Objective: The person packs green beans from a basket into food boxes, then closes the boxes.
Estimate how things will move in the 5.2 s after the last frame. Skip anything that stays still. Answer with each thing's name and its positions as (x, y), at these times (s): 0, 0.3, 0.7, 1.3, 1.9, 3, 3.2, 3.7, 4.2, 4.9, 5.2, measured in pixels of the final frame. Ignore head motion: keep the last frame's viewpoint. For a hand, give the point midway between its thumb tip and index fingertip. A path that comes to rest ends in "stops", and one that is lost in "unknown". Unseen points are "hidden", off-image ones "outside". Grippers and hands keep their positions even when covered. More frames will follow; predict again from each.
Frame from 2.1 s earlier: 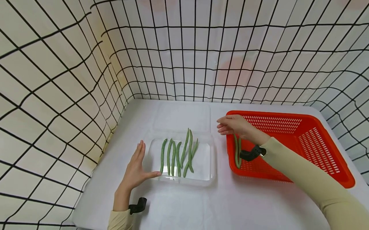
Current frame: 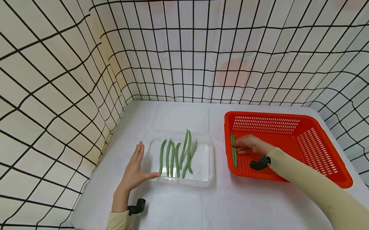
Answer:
green bean: (235, 151) (238, 143) (235, 130) (199, 140) (186, 154) (170, 159) stops
green bean: (233, 151) (233, 151) (233, 151) (233, 151) (233, 151) (233, 151) (233, 151) (233, 151) (233, 151) (233, 127) (212, 131)
right hand: (235, 144) (240, 135) (236, 123) (201, 131) (190, 142) (244, 127) (247, 132) (240, 144) (234, 146) (234, 122) (214, 126)

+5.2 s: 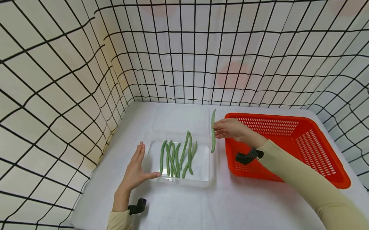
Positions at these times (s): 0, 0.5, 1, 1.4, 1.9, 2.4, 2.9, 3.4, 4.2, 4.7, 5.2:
green bean: (213, 131) (189, 146) (186, 151) (175, 159) (175, 159) (175, 159) (175, 159) (175, 159) (175, 159) hidden hidden
translucent plastic food box lid: (182, 119) (182, 119) (182, 119) (182, 119) (182, 119) (182, 119) (180, 119) (178, 103) (176, 119) (171, 143) (173, 151)
left hand: (155, 158) (155, 159) (154, 158) (154, 158) (157, 121) (163, 116) (159, 113) (148, 98) (151, 112) (142, 122) (151, 136)
right hand: (215, 127) (195, 141) (188, 152) (186, 154) (199, 114) (200, 114) (204, 114) (210, 98) (205, 115) (199, 153) (198, 161)

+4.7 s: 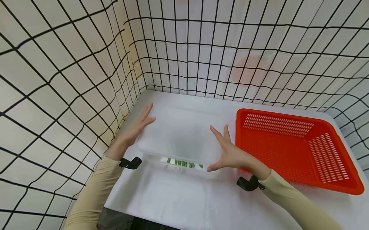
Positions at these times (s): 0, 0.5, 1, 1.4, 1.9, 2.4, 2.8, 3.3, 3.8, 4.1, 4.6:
translucent plastic food box lid: (182, 134) (183, 142) (185, 143) (185, 143) (185, 143) (185, 140) (184, 144) stops
left hand: (156, 110) (164, 126) (167, 130) unknown
right hand: (211, 146) (209, 154) (209, 154) (210, 155) (212, 154) (213, 150) (213, 154) unknown

